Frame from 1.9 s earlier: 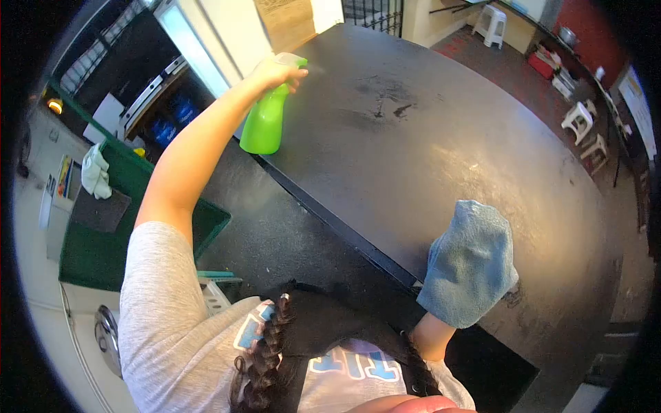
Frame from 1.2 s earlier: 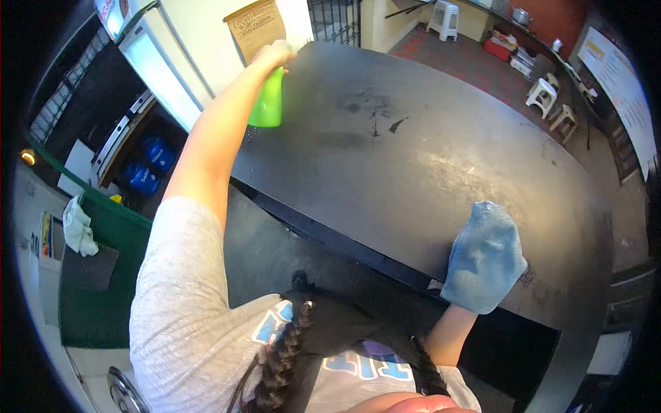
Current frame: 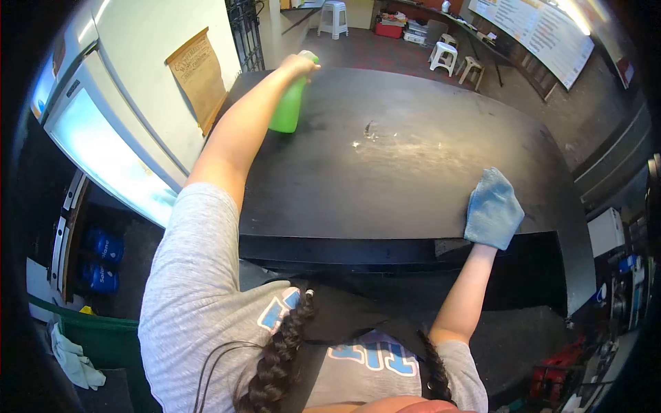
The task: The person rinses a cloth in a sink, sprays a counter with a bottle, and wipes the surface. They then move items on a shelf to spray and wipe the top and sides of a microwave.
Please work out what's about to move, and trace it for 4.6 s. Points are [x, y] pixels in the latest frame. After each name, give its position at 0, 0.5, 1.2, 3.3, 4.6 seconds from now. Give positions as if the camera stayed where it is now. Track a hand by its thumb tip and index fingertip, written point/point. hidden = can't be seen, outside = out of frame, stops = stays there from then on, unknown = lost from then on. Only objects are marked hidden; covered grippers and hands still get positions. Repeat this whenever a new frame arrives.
green spray bottle: [289, 103] [325, 124] [297, 189] [172, 203] [158, 207]
blue cleaning cloth: [493, 210] [502, 215] [503, 222] [492, 218] [298, 154]
left hand: [319, 65]/[310, 70] [367, 88]/[356, 88] [352, 145]/[344, 135] [185, 147]/[181, 145] [150, 182]/[149, 175]
right hand: [490, 185]/[492, 177] [498, 189]/[501, 184] [499, 194]/[495, 189] [488, 191]/[492, 177] [281, 149]/[299, 124]

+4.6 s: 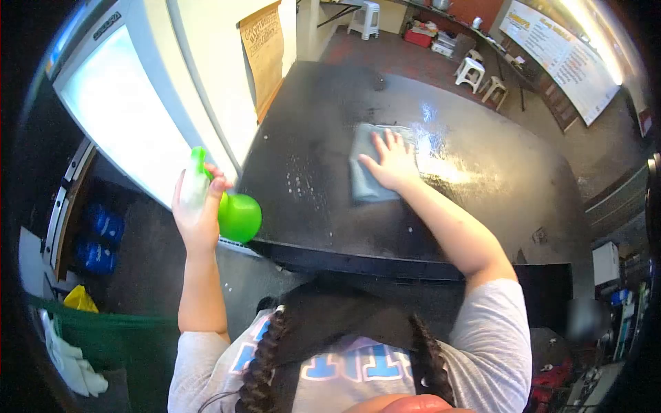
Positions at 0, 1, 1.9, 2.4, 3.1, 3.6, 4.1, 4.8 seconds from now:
green spray bottle: [227, 210] [231, 183] [234, 184] [227, 181] [225, 184] [216, 192] [160, 280] [178, 270]
blue cleaning cloth: [379, 163] [328, 114] [364, 84] [309, 82] [296, 89] [291, 107] [278, 182] [373, 240]
left hand: [219, 174]/[215, 164] [233, 172]/[226, 153] [232, 178]/[224, 153] [233, 177]/[224, 155] [233, 179]/[223, 154] [222, 181]/[213, 158] [157, 270]/[146, 253] [173, 264]/[165, 250]
right hand: [363, 156]/[381, 131] [319, 111]/[317, 93] [356, 77]/[359, 66] [302, 76]/[303, 65] [287, 83]/[289, 72] [279, 99]/[278, 86] [275, 183]/[260, 164] [372, 236]/[372, 207]

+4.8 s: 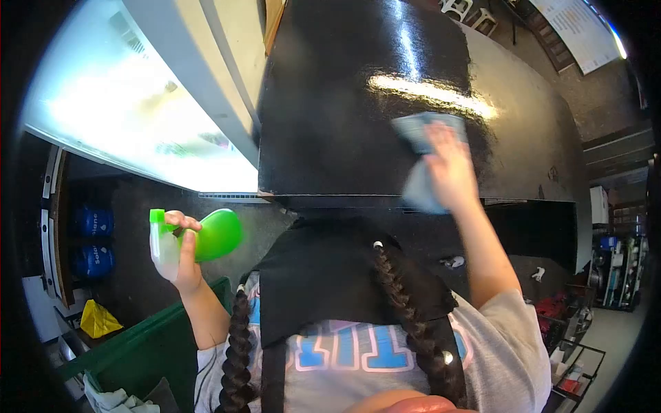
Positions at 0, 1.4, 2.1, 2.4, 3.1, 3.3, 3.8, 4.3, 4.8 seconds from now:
green spray bottle: [201, 237] [187, 257] [503, 175] [552, 125] [558, 116] [564, 131] [599, 167] [544, 157] [492, 191]
blue cleaning cloth: [432, 160] [374, 197] [525, 190] [559, 188] [566, 188] [567, 188] [575, 178] [545, 141] [495, 79]
left hand: [192, 231]/[178, 215] [163, 253]/[152, 223] [554, 89]/[499, 45] [573, 106]/[563, 90] [579, 117]/[575, 104] [586, 134]/[581, 124] [604, 152]/[592, 125] [560, 114]/[542, 83] [525, 128]/[490, 69]
right hand: [429, 156]/[429, 124] [363, 218]/[356, 177] [517, 196]/[523, 167] [560, 181]/[566, 168] [566, 182]/[571, 171] [567, 182]/[572, 171] [574, 169]/[580, 161] [545, 138]/[545, 119] [492, 76]/[490, 57]

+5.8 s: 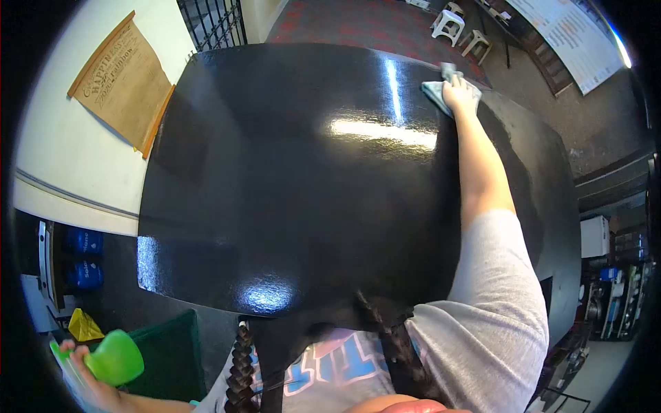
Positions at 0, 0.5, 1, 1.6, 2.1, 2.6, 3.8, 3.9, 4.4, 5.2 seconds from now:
green spray bottle: [103, 361] [142, 298] outside outside outside outside [182, 376] [184, 376] [248, 407] [553, 299]
blue cleaning cloth: [450, 91] [340, 66] [505, 107] [459, 107] [399, 111] [414, 212] [300, 279] [404, 267] [285, 294] [559, 247]
left hand: [72, 353]/[65, 338] [89, 290]/[83, 259] outside outside outside outside/[191, 400] [170, 367]/[162, 357] [172, 369]/[164, 359] outside/[231, 381] [573, 279]/[565, 257]
right hand: [443, 79]/[452, 70] [332, 58]/[335, 41] [503, 95]/[515, 95] [459, 102]/[457, 85] [391, 102]/[402, 82] [409, 207]/[412, 176] [302, 276]/[296, 251] [402, 261]/[411, 236] [264, 305]/[260, 275] [562, 240]/[569, 232]

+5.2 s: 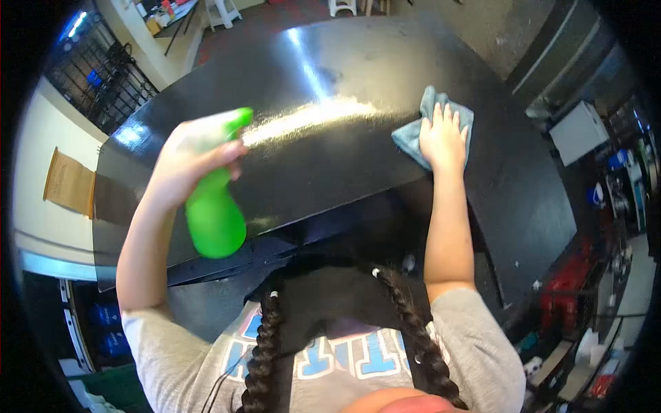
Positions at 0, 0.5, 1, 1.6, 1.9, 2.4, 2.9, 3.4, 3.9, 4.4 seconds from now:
green spray bottle: [215, 196] [319, 91] [309, 65] [169, 103] [93, 247] [89, 277] [127, 208] [145, 359] [159, 270] [172, 376]
blue cleaning cloth: [436, 130] [442, 128] [438, 127] [349, 91] [398, 53] [393, 46] [260, 51] [398, 26] [242, 93] [432, 60]
left hand: [241, 145]/[246, 127] [368, 53]/[359, 49] [352, 27]/[341, 26] [180, 66]/[183, 54] [69, 227]/[66, 211] [67, 264]/[55, 249] [99, 191]/[96, 178] [102, 355]/[103, 355] [116, 263]/[109, 249] [138, 379]/[132, 373]
right hand: [428, 117]/[443, 102] [433, 117]/[448, 102] [427, 117]/[442, 100] [335, 90]/[336, 69] [376, 44]/[393, 34] [380, 41]/[385, 31] [245, 53]/[244, 43] [385, 15]/[393, 11] [232, 93]/[226, 83] [416, 46]/[430, 43]

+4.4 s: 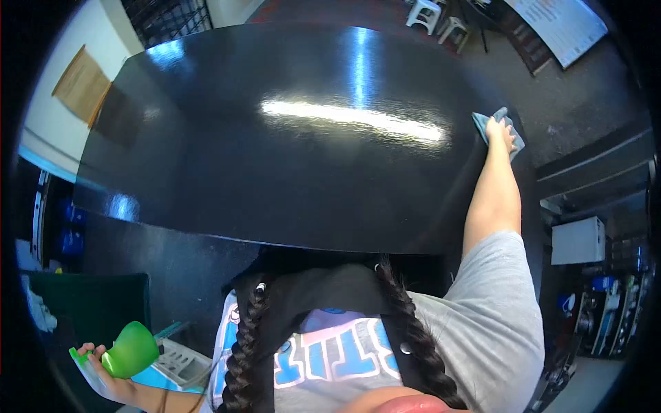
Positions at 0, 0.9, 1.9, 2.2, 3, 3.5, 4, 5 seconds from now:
green spray bottle: [121, 354] [139, 305] [163, 320] [181, 340] outside outside outside outside
blue cleaning cloth: [499, 134] [476, 181] [399, 205] [462, 244] [490, 276] [520, 365] [495, 396] [547, 294]
left hand: [88, 350]/[82, 339] [122, 298]/[115, 282] [161, 310]/[161, 293] [175, 334]/[170, 315] outside outside outside/[448, 398] outside/[324, 410]
right hand: [493, 114]/[505, 117] [469, 166]/[487, 162] [386, 195]/[413, 170] [459, 237]/[474, 213] [483, 277]/[494, 252] [520, 366]/[532, 352] [486, 399]/[502, 383] [547, 286]/[558, 272]

